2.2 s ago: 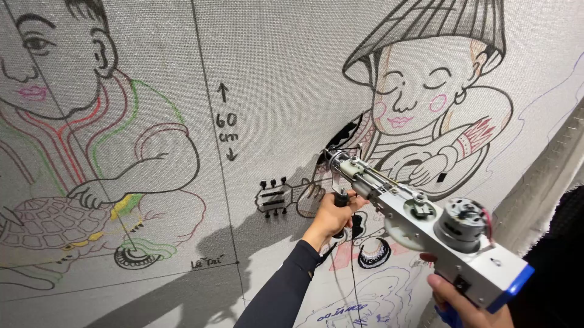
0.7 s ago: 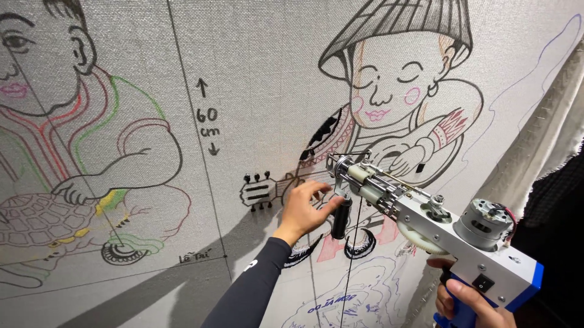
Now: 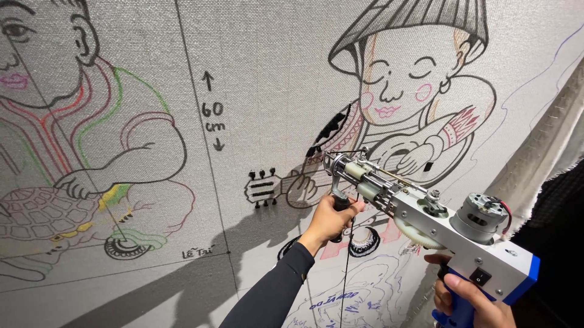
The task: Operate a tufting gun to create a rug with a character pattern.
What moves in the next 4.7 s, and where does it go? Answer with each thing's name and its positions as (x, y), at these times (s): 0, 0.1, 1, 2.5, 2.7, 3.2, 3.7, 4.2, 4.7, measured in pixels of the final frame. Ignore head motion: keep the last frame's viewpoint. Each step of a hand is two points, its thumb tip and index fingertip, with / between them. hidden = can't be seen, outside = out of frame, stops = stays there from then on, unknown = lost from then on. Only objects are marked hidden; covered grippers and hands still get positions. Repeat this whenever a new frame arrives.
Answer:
white and blue tufting gun: (436, 226) (437, 226) (420, 214) (407, 209) (432, 217) (460, 229) (448, 227) (442, 224) (409, 214)
left hand: (362, 206)/(359, 209) (363, 207)/(359, 212) (360, 195)/(356, 195) (359, 186)/(355, 185) (367, 192)/(369, 191) (373, 200)/(376, 201) (371, 207)/(370, 208) (368, 209)/(366, 211) (360, 195)/(355, 200)
right hand: (449, 277)/(438, 260) (449, 276)/(441, 261) (424, 262)/(421, 249) (411, 261)/(421, 261) (444, 274)/(440, 250) (468, 284)/(460, 265) (461, 283)/(453, 264) (456, 278)/(451, 260) (416, 271)/(419, 250)

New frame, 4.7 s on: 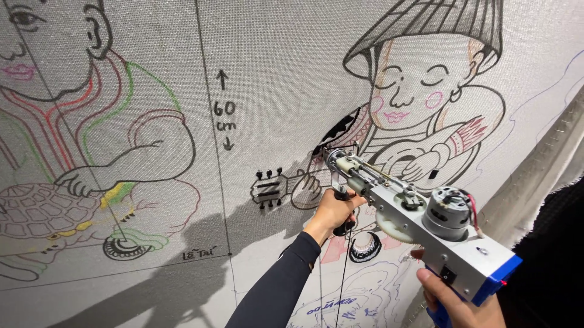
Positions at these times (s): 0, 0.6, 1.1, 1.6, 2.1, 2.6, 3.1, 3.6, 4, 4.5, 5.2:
white and blue tufting gun: (414, 219) (403, 220) (412, 224) (478, 243) (474, 241) (467, 241) (458, 241) (450, 241) stops
left hand: (365, 199)/(360, 204) (358, 195)/(352, 198) (361, 199)/(356, 203) (382, 206)/(386, 206) (332, 168)/(321, 157) (318, 155)/(315, 151) (316, 157)/(307, 150) (309, 163)/(301, 159) (307, 169)/(308, 151) (302, 175)/(312, 150) (302, 173)/(309, 139)
right hand: (421, 275)/(423, 255) (405, 273)/(415, 276) (410, 276)/(418, 265) (503, 302)/(481, 277) (485, 298)/(457, 270) (485, 286)/(456, 267) (471, 293)/(443, 272) (461, 294)/(440, 274) (462, 293)/(434, 276) (467, 292)/(437, 275) (463, 298)/(437, 277)

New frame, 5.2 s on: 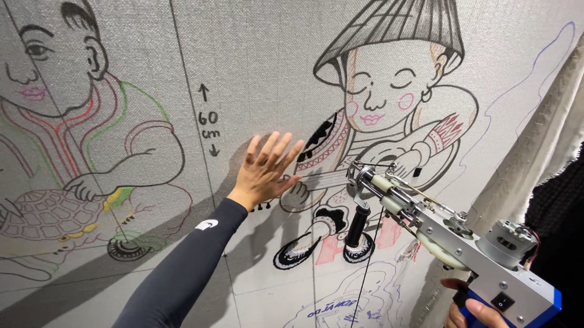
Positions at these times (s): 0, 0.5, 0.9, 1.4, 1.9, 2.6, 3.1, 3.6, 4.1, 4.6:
white and blue tufting gun: (460, 246) (441, 241) (441, 236) (436, 231) (429, 225) (432, 227) (434, 228) (416, 217) (379, 212) (376, 215)
left hand: (303, 179)/(306, 147) (363, 239)/(344, 207) (362, 217)/(364, 212) (362, 215)/(363, 218) (361, 209)/(359, 200) (363, 209)/(361, 202) (365, 210)/(363, 205) (359, 202)/(358, 199) (344, 197)/(343, 191) (340, 192)/(341, 189)
right hand: (475, 301)/(448, 281) (455, 293)/(429, 274) (461, 289)/(436, 272) (458, 283)/(435, 266) (442, 275)/(427, 261) (445, 277)/(432, 261) (446, 279)/(436, 262) (428, 267)/(435, 264) (390, 266)/(404, 249) (387, 266)/(401, 253)

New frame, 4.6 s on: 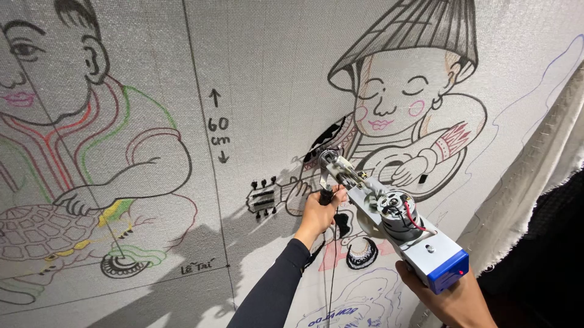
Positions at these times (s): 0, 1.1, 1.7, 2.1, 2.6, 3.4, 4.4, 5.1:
white and blue tufting gun: (381, 215) (399, 217) (459, 232) (445, 224) (439, 223) (409, 212) (427, 223) (430, 220)
left hand: (344, 192)/(343, 189) (347, 194)/(345, 187) (376, 207)/(375, 210) (372, 209)/(369, 214) (371, 211)/(371, 211) (358, 198)/(358, 196) (360, 206)/(364, 209) (360, 205)/(359, 215)
right hand: (396, 266)/(408, 253) (412, 276)/(419, 253) (474, 289)/(470, 264) (459, 279)/(454, 256) (456, 277)/(451, 257) (425, 271)/(432, 262) (444, 279)/(442, 258) (446, 276)/(445, 255)

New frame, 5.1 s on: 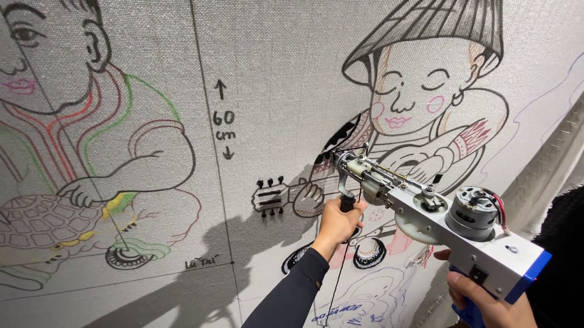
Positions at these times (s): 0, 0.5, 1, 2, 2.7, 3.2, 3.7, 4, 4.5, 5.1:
white and blue tufting gun: (436, 220) (426, 217) (423, 211) (421, 213) (479, 236) (461, 231) (459, 230) (458, 228) (444, 222) (441, 214)
left hand: (364, 202)/(363, 213) (367, 195)/(362, 193) (364, 187)/(361, 191) (362, 186)/(356, 183) (383, 207)/(382, 213) (383, 211)/(379, 214) (384, 212)/(380, 213) (383, 212)/(380, 211) (378, 205)/(374, 201) (372, 192)/(370, 196)
right hand: (451, 277)/(450, 256) (436, 269)/(436, 256) (431, 266)/(432, 260) (431, 272)/(436, 269) (499, 291)/(470, 266) (478, 291)/(467, 268) (476, 289)/(466, 268) (475, 287)/(465, 266) (457, 279)/(453, 259) (457, 270)/(457, 272)

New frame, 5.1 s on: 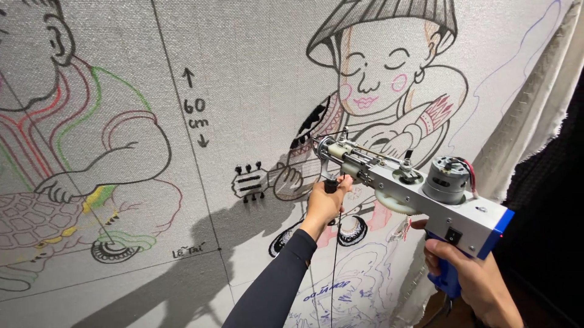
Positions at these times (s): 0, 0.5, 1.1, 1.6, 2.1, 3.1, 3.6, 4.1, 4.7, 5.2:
white and blue tufting gun: (413, 191) (406, 188) (412, 187) (415, 187) (414, 187) (382, 177) (381, 179) (382, 183) (416, 190) (435, 197)
left hand: (350, 178)/(349, 182) (347, 177)/(348, 182) (349, 177)/(349, 179) (351, 176)/(350, 182) (351, 177)/(350, 181) (334, 165)/(334, 171) (333, 166)/(332, 166) (333, 165)/(331, 165) (345, 179)/(349, 180) (359, 187)/(355, 191)
right hand: (429, 242)/(430, 244) (427, 241)/(433, 251) (432, 240)/(431, 245) (435, 240)/(432, 241) (432, 239)/(426, 239) (393, 228)/(401, 239) (394, 232)/(399, 239) (393, 235)/(396, 237) (431, 242)/(419, 225) (452, 253)/(433, 237)

